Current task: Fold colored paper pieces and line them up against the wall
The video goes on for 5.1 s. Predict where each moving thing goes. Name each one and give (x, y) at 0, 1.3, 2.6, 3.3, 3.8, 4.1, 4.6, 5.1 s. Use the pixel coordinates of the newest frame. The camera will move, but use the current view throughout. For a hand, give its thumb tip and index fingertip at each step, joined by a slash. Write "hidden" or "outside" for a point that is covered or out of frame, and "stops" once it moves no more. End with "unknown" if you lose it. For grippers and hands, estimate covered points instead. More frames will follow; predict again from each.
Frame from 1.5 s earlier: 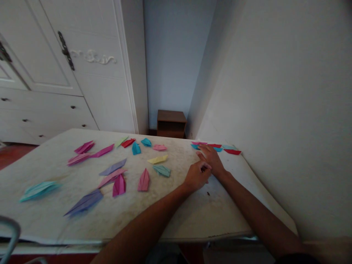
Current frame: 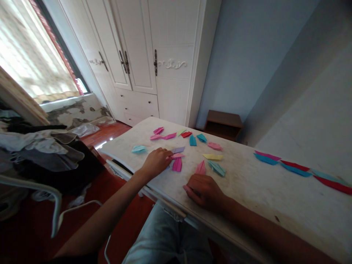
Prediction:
pink folded paper boat: (177, 156) (190, 170) (291, 175) (330, 190) (331, 187) (337, 188) (338, 190) (340, 194)
left hand: (171, 158)/(173, 158) (187, 174)/(183, 164) (282, 171)/(281, 169) (314, 186)/(315, 189) (332, 194)/(322, 191) (334, 196)/(327, 193) (329, 198)/(325, 198) (275, 188)/(276, 188)
right hand: (186, 187)/(192, 195) (201, 171)/(199, 173) (308, 179)/(309, 186) (347, 195)/(343, 199) (340, 197)/(324, 186) (340, 198)/(331, 192) (340, 197)/(338, 189) (295, 177)/(294, 191)

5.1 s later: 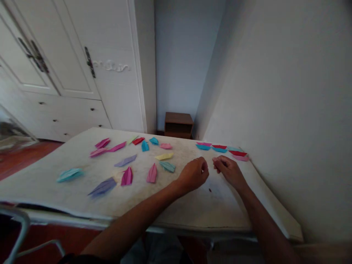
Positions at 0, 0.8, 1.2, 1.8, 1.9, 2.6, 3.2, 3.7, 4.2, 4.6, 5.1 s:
lavender folded paper boat: (126, 161) (126, 161) (123, 164) (123, 167) (129, 168) (128, 176) (162, 161) (219, 149) (222, 154) (217, 153) (222, 153)
left hand: (206, 170)/(207, 169) (135, 186)/(132, 186) (134, 187)/(131, 188) (128, 181)/(125, 184) (127, 179)/(123, 182) (129, 175)/(131, 181) (159, 176)/(159, 182) (208, 179)/(206, 187) (220, 198)/(219, 205) (220, 199)/(219, 206) (219, 205)/(218, 209)
right hand: (214, 157)/(216, 167) (134, 161)/(128, 157) (133, 162)/(131, 161) (131, 166)/(133, 164) (136, 168)/(140, 163) (134, 177)/(137, 172) (168, 161)/(169, 158) (222, 151)/(224, 150) (227, 151)/(225, 152) (212, 159)/(213, 154) (211, 161)/(212, 158)

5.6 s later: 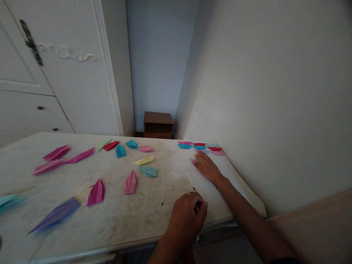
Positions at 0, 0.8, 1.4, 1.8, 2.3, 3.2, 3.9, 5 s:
yellow folded paper boat: (144, 161) (144, 161) (146, 160) (144, 152) (152, 174) (188, 155) (187, 152) (190, 150)
left hand: (203, 204)/(204, 208) (145, 170)/(146, 171) (139, 165)/(140, 162) (136, 156)/(138, 157) (143, 177)/(146, 174) (179, 153)/(180, 153) (182, 151)/(183, 150) (185, 151)/(187, 150)
right hand: (193, 161)/(193, 158) (157, 178)/(160, 189) (150, 180)/(155, 192) (153, 179)/(155, 185) (160, 170)/(162, 166) (197, 155)/(196, 160) (192, 168)/(193, 175) (191, 171)/(191, 176)

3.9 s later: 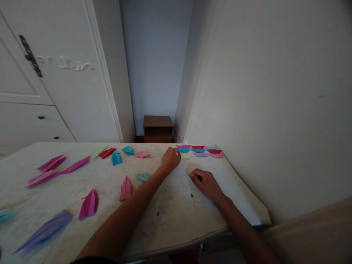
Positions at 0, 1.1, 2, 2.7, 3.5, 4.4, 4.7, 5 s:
magenta folded paper boat: (76, 165) (76, 165) (76, 165) (73, 171) (79, 175) (98, 175) (131, 183) (160, 178)
left hand: (179, 155)/(181, 155) (183, 156)/(185, 154) (107, 207)/(107, 213) (63, 207)/(67, 215) (57, 206)/(64, 212) (80, 204)/(82, 209) (125, 193)/(127, 181) (151, 180)/(153, 185)
right hand: (190, 174)/(192, 181) (189, 177)/(190, 183) (126, 172)/(134, 180) (59, 181)/(61, 184) (80, 175)/(78, 176) (99, 178)/(97, 171) (137, 185)/(138, 175) (163, 183)/(166, 171)

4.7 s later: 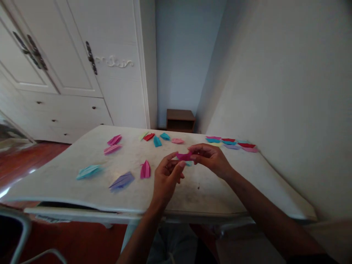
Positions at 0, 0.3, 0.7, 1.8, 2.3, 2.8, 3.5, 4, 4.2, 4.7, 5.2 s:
magenta folded paper boat: (184, 156) (204, 157) (213, 156) (206, 145) (237, 154) (236, 153) (237, 150) (240, 152) stops
left hand: (183, 162)/(179, 155) (200, 156)/(198, 161) (211, 155)/(208, 159) (213, 172)/(214, 172) (217, 181)/(220, 183) (217, 182)/(220, 184) (217, 183)/(220, 184) (204, 177)/(209, 178) (178, 172)/(182, 174) (122, 157)/(127, 157) (140, 144)/(141, 139)
right hand: (191, 157)/(189, 151) (209, 160)/(209, 152) (222, 158)/(220, 152) (213, 144)/(213, 143) (245, 153)/(241, 152) (238, 158)/(233, 154) (234, 156)/(235, 151) (199, 157)/(200, 166) (183, 162)/(185, 173) (142, 176)/(150, 186) (141, 177)/(148, 188)

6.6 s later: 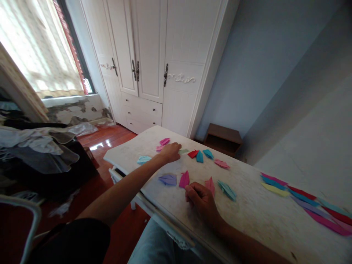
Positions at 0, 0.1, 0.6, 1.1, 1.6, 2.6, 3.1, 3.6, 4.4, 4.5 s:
light green folded paper boat: (184, 151) (183, 152) (194, 180) (237, 203) (291, 208) (284, 198) (286, 199) (289, 203) stops
left hand: (177, 155)/(180, 150) (176, 154)/(179, 153) (185, 176)/(186, 180) (233, 202)/(226, 198) (276, 199)/(278, 200) (278, 205)/(276, 205) (280, 206)/(277, 204) (254, 212)/(258, 211) (189, 179)/(191, 182) (189, 181)/(191, 185)
right hand: (186, 186)/(187, 199) (186, 186)/(187, 199) (205, 184)/(198, 189) (248, 212)/(246, 218) (318, 218)/(311, 219) (282, 212)/(283, 204) (284, 211)/(283, 204) (276, 208)/(267, 202) (183, 163)/(179, 160) (179, 160)/(175, 158)

